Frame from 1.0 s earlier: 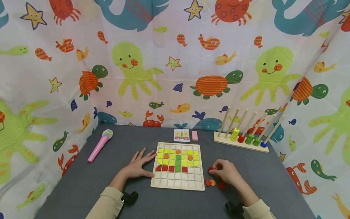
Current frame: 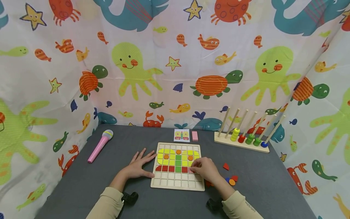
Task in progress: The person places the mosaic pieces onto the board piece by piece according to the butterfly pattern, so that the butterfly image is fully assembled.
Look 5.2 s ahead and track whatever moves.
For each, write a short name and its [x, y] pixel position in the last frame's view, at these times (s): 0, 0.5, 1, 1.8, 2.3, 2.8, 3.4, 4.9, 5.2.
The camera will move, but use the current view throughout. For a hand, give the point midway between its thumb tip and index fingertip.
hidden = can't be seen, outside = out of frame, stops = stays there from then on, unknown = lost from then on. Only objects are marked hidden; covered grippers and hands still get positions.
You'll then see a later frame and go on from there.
red quarter-circle tile: [226, 167] [226, 167] [225, 166] [224, 164] [203, 168] [197, 170] stops
red quarter-circle tile: [208, 183] [208, 183] [208, 183] [208, 183] [208, 183] [208, 183] [208, 183] [199, 177] [197, 177]
right hand: [191, 168] [202, 163] [221, 161] [223, 164] [205, 165] [198, 168] [210, 163] [199, 174] [198, 173]

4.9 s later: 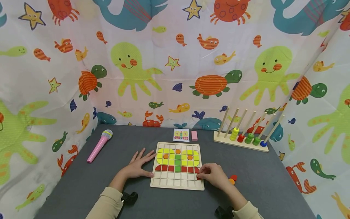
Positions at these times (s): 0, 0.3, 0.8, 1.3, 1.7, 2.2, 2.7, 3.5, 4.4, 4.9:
orange round tile: [213, 182] [213, 182] [213, 182] [214, 180] [207, 172] [192, 174] stops
red quarter-circle tile: [221, 186] [221, 186] [221, 186] [221, 186] [221, 186] hidden hidden [221, 185] [200, 165] [186, 175]
right hand: [199, 173] [198, 172] [209, 170] [215, 179] [208, 171] [192, 172] [195, 170] [220, 181] [199, 166] [186, 172]

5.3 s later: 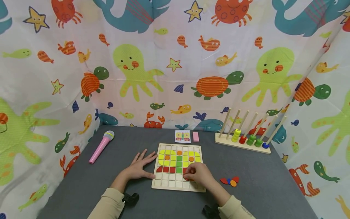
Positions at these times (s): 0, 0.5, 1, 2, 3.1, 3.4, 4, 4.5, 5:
blue semicircle tile: [229, 181] [229, 181] [228, 177] [225, 171] [179, 175] stops
right hand: [186, 174] [196, 171] [218, 175] [224, 171] [180, 174] [180, 174] [194, 165] [216, 175] [220, 176]

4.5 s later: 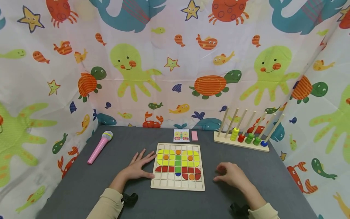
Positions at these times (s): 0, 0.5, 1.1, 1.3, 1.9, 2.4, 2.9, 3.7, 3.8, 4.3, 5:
red quarter-circle tile: hidden [220, 177] [199, 166] [184, 167] [171, 175] stops
orange round tile: [232, 181] [232, 181] [232, 181] [232, 181] [232, 181] [232, 181] [232, 181] [232, 181] [232, 181] [232, 181] [223, 176]
right hand: [215, 174] [219, 175] [199, 165] [184, 165] [171, 173] [182, 166] [204, 164] [235, 176] [235, 177] [233, 176] [223, 176]

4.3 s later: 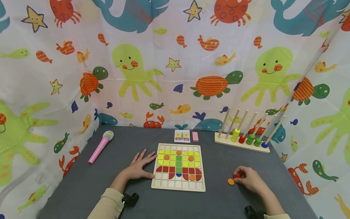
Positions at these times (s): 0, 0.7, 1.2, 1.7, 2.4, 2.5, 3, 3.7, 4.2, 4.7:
orange round tile: [231, 181] [224, 177] [190, 167] [167, 173] stops
right hand: [234, 177] [224, 176] [190, 167] [168, 171] [174, 166] [178, 165] [171, 169] [189, 162] [219, 168] [230, 178]

